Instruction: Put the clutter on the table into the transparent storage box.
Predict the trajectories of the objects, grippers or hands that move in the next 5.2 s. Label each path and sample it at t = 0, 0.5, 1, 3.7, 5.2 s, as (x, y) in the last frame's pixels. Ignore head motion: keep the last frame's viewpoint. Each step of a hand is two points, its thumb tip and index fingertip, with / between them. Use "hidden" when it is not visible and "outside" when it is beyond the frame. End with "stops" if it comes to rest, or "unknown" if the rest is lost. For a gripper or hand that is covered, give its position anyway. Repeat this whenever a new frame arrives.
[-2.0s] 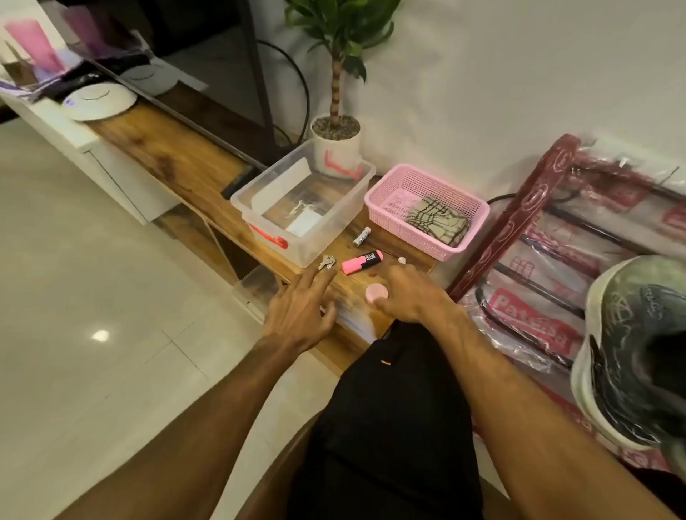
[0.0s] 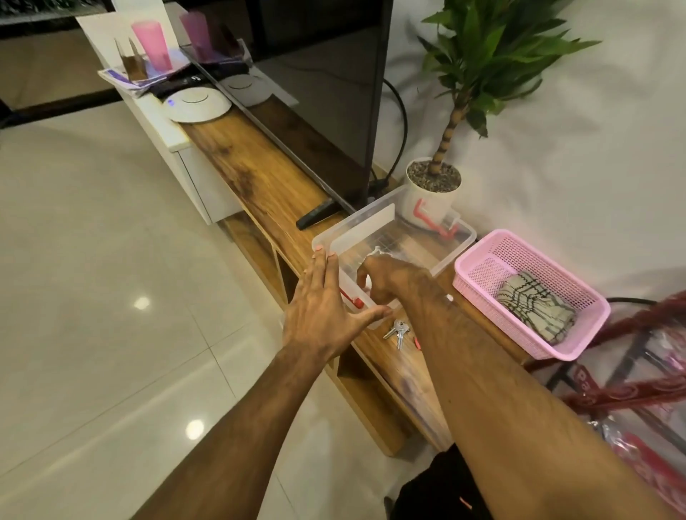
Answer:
pink and black highlighter: (417, 343) (417, 343) (434, 341) (349, 285) (349, 285)
bunch of silver keys: (398, 331) (398, 331) (398, 331) (399, 335) (358, 263)

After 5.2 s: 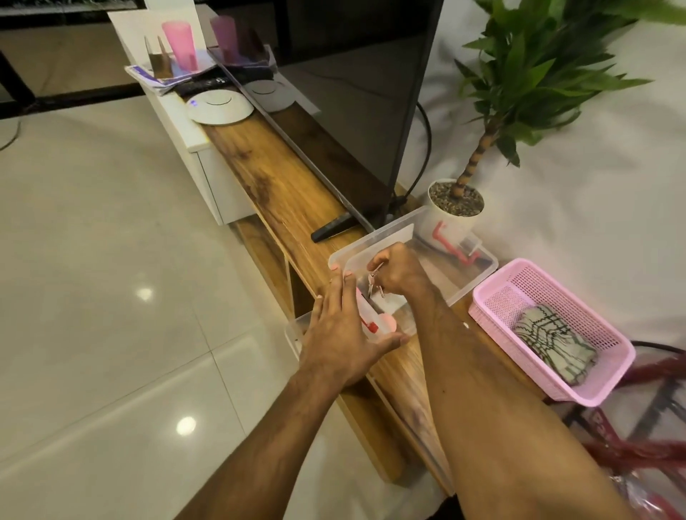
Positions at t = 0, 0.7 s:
bunch of silver keys: (373, 282) (382, 297)
right hand: (373, 277)/(370, 270) (432, 264)/(434, 259)

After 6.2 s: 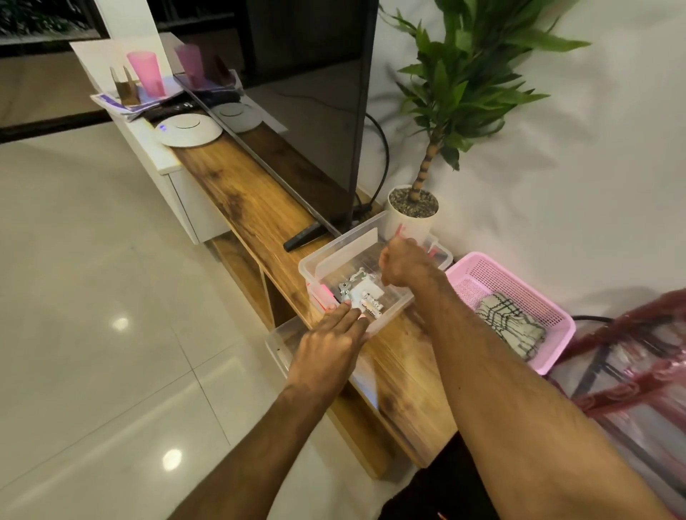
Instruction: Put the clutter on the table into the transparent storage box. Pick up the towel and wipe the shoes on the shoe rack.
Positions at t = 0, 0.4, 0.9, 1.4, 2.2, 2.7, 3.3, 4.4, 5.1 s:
checked towel: (511, 324) (511, 324) (511, 324) (511, 324) (495, 311) (532, 297) outside outside outside
left hand: (365, 349)/(365, 323) (380, 337)/(373, 307) (451, 360)/(444, 329) (493, 359)/(488, 315) (483, 357)/(483, 313) (482, 358)/(486, 311) (550, 344)/(591, 286) outside outside
right hand: (380, 271)/(384, 262) (445, 291)/(438, 282) (526, 332)/(522, 319) (527, 336)/(518, 318) (506, 324)/(503, 309) (534, 290)/(532, 289) (672, 307)/(674, 295) outside outside

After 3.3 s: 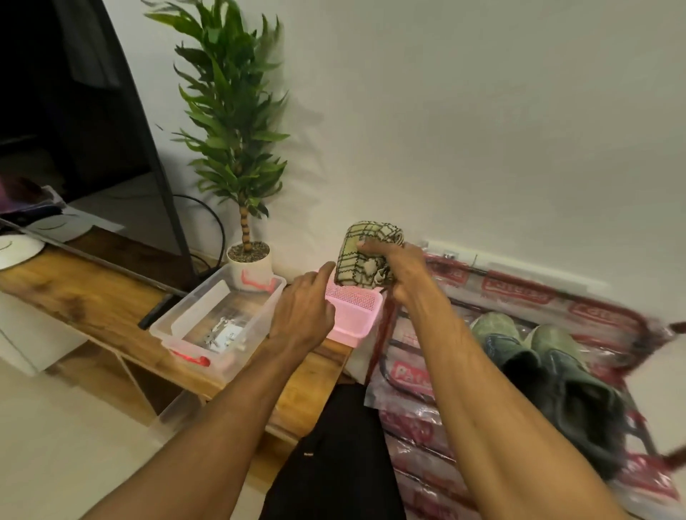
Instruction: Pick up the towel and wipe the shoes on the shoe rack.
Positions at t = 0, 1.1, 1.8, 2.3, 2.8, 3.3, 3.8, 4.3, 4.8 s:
checked towel: (367, 254) (633, 340) (588, 340) (564, 333) (555, 333) (600, 334) outside outside (683, 389)
grey-green sneaker: (514, 359) (514, 359) (497, 390) (448, 365) (437, 365) stops
grey-green sneaker: (577, 391) (577, 391) (577, 391) (577, 391) (577, 391) (577, 391) (577, 391) (516, 397) (528, 396)
left hand: (323, 300)/(329, 259) (517, 371)/(522, 332) (492, 350)/(509, 336) (450, 326)/(461, 310) (436, 329)/(445, 308) (486, 342)/(499, 312) (597, 393)/(610, 362) (580, 411)/(616, 379) (574, 366)/(591, 355)
right hand: (349, 252)/(362, 248) (620, 333)/(628, 328) (574, 336)/(586, 327) (550, 332)/(562, 322) (541, 331)/(553, 322) (584, 331)/(596, 322) (674, 366)/outside (672, 397)/outside (670, 377)/outside

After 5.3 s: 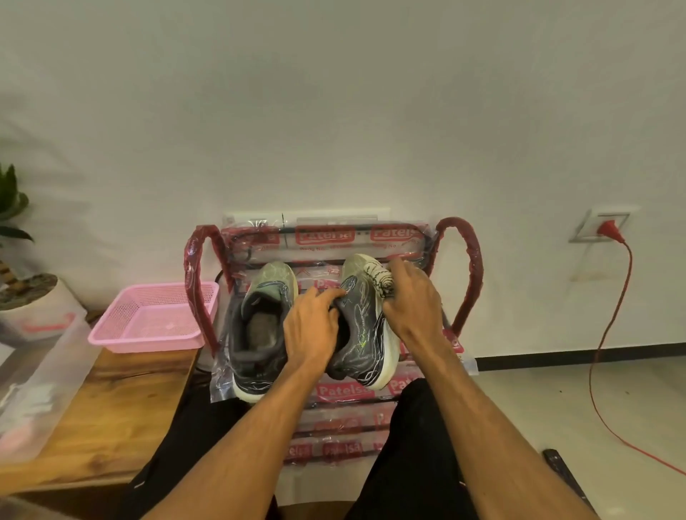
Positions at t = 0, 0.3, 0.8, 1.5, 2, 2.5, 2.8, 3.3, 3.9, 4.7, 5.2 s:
checked towel: (381, 279) (364, 288) (381, 291) (383, 287) (413, 289) (401, 309) (405, 308) (410, 308) (409, 291) (383, 298) (375, 300)
grey-green sneaker: (364, 322) (357, 325) (369, 324) (375, 326) (384, 328) (386, 333) (387, 318) (379, 316) (379, 322) (362, 323) (354, 323)
left hand: (334, 306)/(341, 285) (323, 317)/(331, 290) (359, 305)/(331, 283) (381, 306)/(362, 269) (391, 324)/(401, 295) (388, 334)/(390, 305) (396, 357)/(388, 319) (372, 334)/(392, 299) (377, 339)/(394, 291) (374, 355)/(348, 310) (390, 370)/(357, 320)
right hand: (395, 294)/(389, 273) (379, 305)/(365, 281) (389, 308)/(381, 288) (392, 304)/(378, 284) (413, 301)/(408, 280) (406, 323)/(394, 305) (409, 324)/(397, 297) (414, 326)/(406, 293) (407, 305)/(401, 279) (380, 316)/(360, 287) (378, 322)/(352, 305)

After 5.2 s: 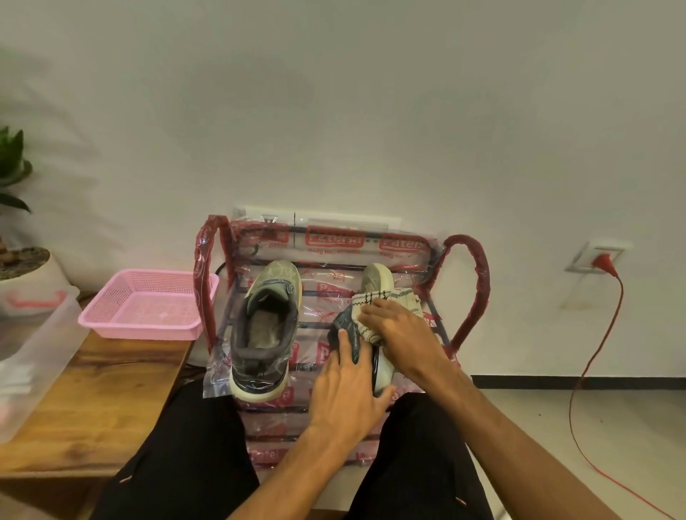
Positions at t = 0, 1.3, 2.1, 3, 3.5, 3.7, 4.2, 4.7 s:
checked towel: (384, 309) (390, 309) (399, 317) (399, 317) (384, 310) (393, 300) (392, 307) (392, 308)
grey-green sneaker: (362, 329) (369, 326) (375, 326) (376, 323) (372, 326) (377, 326) stops
left hand: (395, 380)/(365, 326) (390, 381)/(374, 332) (392, 378)/(379, 330) (392, 379)/(384, 351) (392, 380)/(384, 353) (396, 382)/(392, 350) (392, 393)/(391, 362) (386, 405)/(390, 362)
right hand: (384, 331)/(360, 311) (398, 339)/(372, 318) (407, 349)/(386, 323) (406, 346)/(390, 321) (385, 331)/(365, 320) (391, 318)/(375, 305) (392, 326)/(372, 311) (394, 330)/(373, 317)

